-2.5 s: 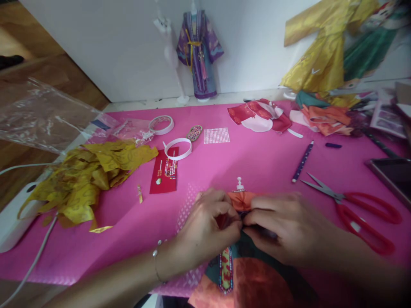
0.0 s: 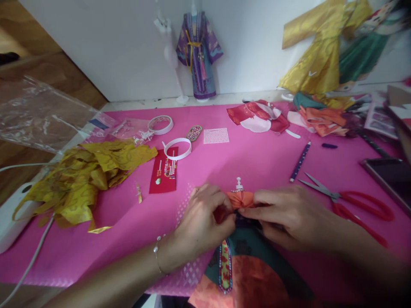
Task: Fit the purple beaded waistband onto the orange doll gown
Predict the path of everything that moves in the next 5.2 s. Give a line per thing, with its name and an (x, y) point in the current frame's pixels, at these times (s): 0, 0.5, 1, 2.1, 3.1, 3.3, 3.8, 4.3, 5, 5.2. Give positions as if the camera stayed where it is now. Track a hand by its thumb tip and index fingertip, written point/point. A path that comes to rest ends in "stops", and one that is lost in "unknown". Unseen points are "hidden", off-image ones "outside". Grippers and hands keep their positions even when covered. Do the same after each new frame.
orange doll gown on a mini mannequin: (248, 253) (253, 250) (253, 246) (248, 246) (257, 279) outside hidden hidden hidden (346, 261)
purple beaded waistband: (243, 221) (246, 216) (250, 215) (245, 219) (259, 255) outside hidden hidden hidden hidden
left hand: (227, 214)/(228, 217) (236, 243)/(253, 234) (230, 230)/(246, 226) (230, 232)/(236, 230) (210, 178)/(213, 190) (209, 174)/(212, 185) (212, 172)/(213, 176) unknown
right hand: (262, 217)/(242, 219) (263, 201)/(247, 201) (267, 195)/(250, 196) (254, 188)/(241, 176) (263, 202)/(252, 189) (280, 257)/(265, 243) unknown

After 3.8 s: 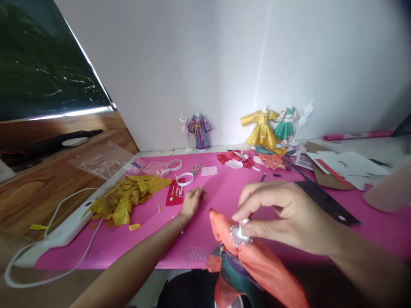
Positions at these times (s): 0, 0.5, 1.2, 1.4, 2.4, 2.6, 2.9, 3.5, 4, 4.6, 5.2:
orange doll gown on a mini mannequin: (243, 267) (243, 214) (231, 190) (230, 189) (229, 188) (229, 187) (230, 187) (231, 188) stops
purple beaded waistband: (234, 261) (244, 192) (229, 178) stops
right hand: (240, 228)/(234, 226) (228, 148)/(226, 142) (219, 149)/(219, 148) (223, 152)/(220, 147) (239, 194)/(237, 173) (238, 192)/(235, 172) (238, 186)/(234, 171) (237, 175)/(233, 177) (234, 175)/(229, 174) (236, 174)/(229, 171) (237, 173)/(232, 173)

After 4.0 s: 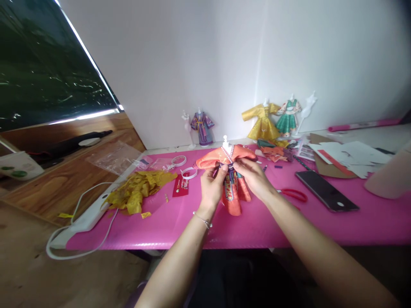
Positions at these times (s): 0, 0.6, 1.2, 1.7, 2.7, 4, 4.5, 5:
left hand: (228, 165)/(227, 165) (232, 168)/(228, 164) (235, 167)/(232, 165) (235, 170)/(232, 168) (224, 177)/(220, 170) (209, 192)/(210, 188) (225, 206)/(224, 201) (219, 208)/(219, 211)
right hand: (232, 164)/(228, 164) (234, 163)/(228, 161) (235, 163)/(231, 163) (240, 164)/(237, 165) (236, 175)/(235, 168) (253, 194)/(250, 191) (248, 195)/(250, 184) (249, 193)/(247, 196)

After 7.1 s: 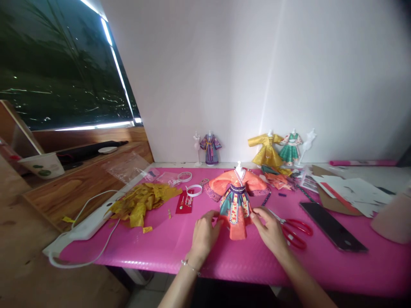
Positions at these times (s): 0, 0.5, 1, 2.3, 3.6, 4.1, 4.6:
left hand: (219, 219)/(220, 217) (222, 177)/(221, 171) (231, 178)/(229, 174) (237, 175)/(234, 170) (235, 173)/(233, 175) stops
right hand: (253, 213)/(251, 213) (261, 180)/(256, 175) (244, 172)/(240, 173) (246, 171)/(241, 170) (248, 173)/(244, 173) stops

